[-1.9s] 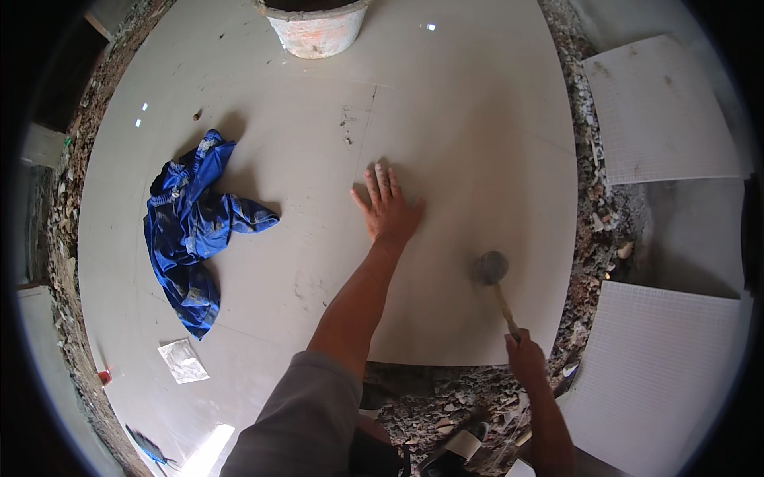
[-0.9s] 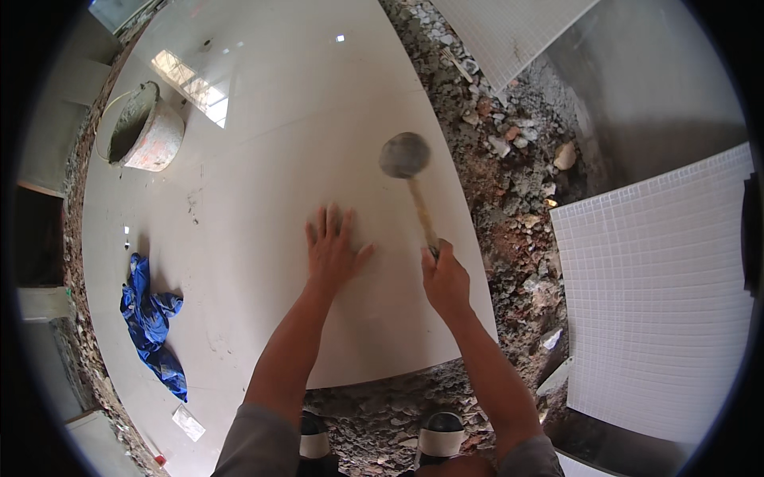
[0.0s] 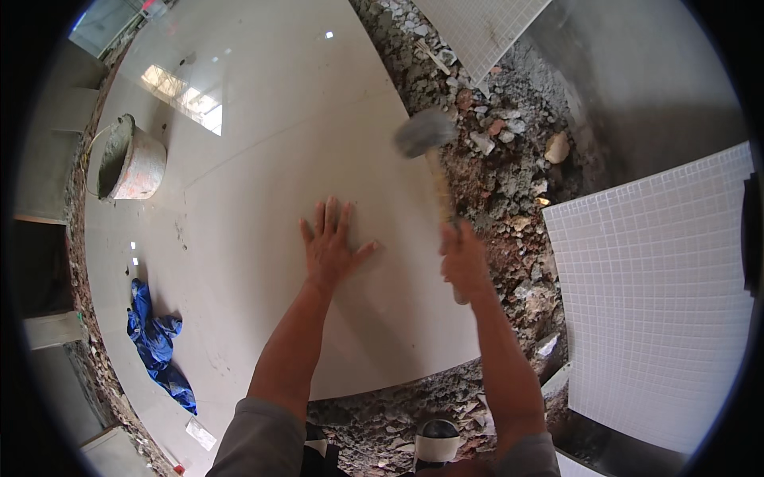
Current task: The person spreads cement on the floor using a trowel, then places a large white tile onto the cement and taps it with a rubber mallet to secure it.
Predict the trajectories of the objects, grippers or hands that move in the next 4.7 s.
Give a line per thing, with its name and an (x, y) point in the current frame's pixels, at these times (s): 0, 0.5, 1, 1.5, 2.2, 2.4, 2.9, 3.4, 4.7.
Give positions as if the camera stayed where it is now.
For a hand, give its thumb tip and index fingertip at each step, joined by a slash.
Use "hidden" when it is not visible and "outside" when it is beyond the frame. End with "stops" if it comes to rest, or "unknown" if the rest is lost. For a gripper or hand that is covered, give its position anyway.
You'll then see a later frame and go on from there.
rubber mallet with wooden handle: (436, 167) (535, 188) (517, 183) (508, 177) (377, 225) (335, 215) (273, 215) (325, 288) (369, 307)
right hand: (447, 224)/(452, 230) (510, 225)/(500, 232) (499, 220)/(492, 227) (491, 223)/(483, 230) (396, 287)/(409, 278) (361, 275)/(376, 263) (291, 265)/(309, 257) (335, 344)/(354, 341) (377, 358)/(402, 347)

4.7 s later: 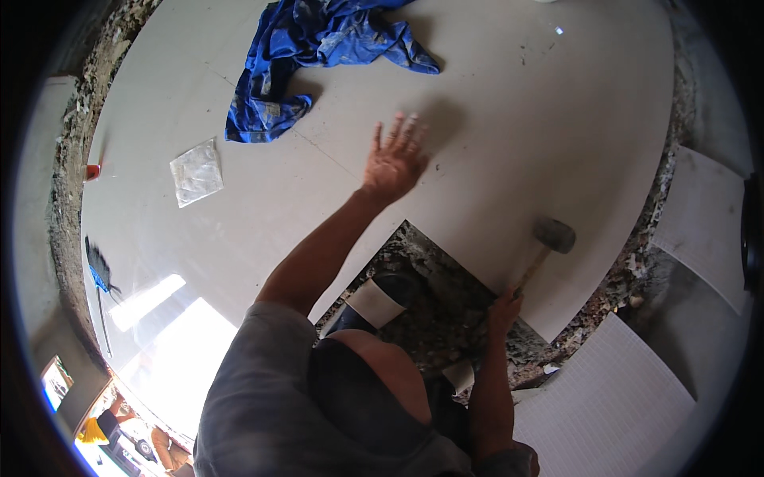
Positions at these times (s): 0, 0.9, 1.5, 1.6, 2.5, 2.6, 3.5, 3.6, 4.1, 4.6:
rubber mallet with wooden handle: (541, 255) (545, 212) (589, 287) (596, 288) (636, 260) (619, 244) (619, 270) (587, 271) (556, 321) (555, 318)
left hand: (426, 159)/(423, 126) (487, 184)/(478, 141) (531, 269)/(554, 244) (532, 269)/(556, 244) unknown
right hand: (510, 286)/(513, 292) (513, 244)/(515, 252) (558, 302)/(549, 307) (560, 301)/(551, 306) (607, 260)/(594, 266) (606, 258)/(594, 267) (580, 280)/(572, 287) (557, 288)/(550, 296) (518, 330)/(511, 336) (518, 330)/(510, 336)

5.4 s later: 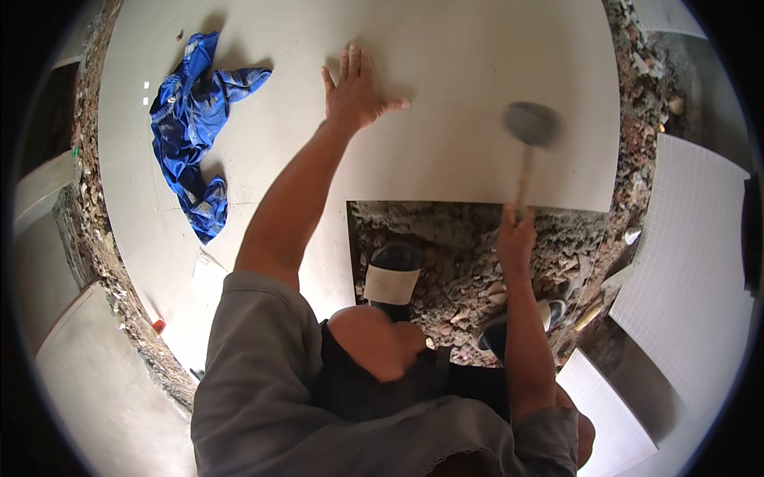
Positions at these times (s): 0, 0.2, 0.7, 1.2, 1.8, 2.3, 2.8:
rubber mallet with wooden handle: (528, 154) (556, 143) (514, 81) (560, 54) (602, 65) (619, 40) (619, 19)
left hand: (407, 108)/(364, 51) (407, 110)/(362, 50) (428, 57)/(379, 20) (419, 51)/(366, 22) (538, 69)/(533, 37) unknown
right hand: (510, 206)/(521, 202) (519, 192)/(526, 193) (518, 134)/(527, 140) (524, 93)/(530, 108) (589, 99)/(586, 115) (601, 64)/(602, 82) (589, 43)/(585, 58)

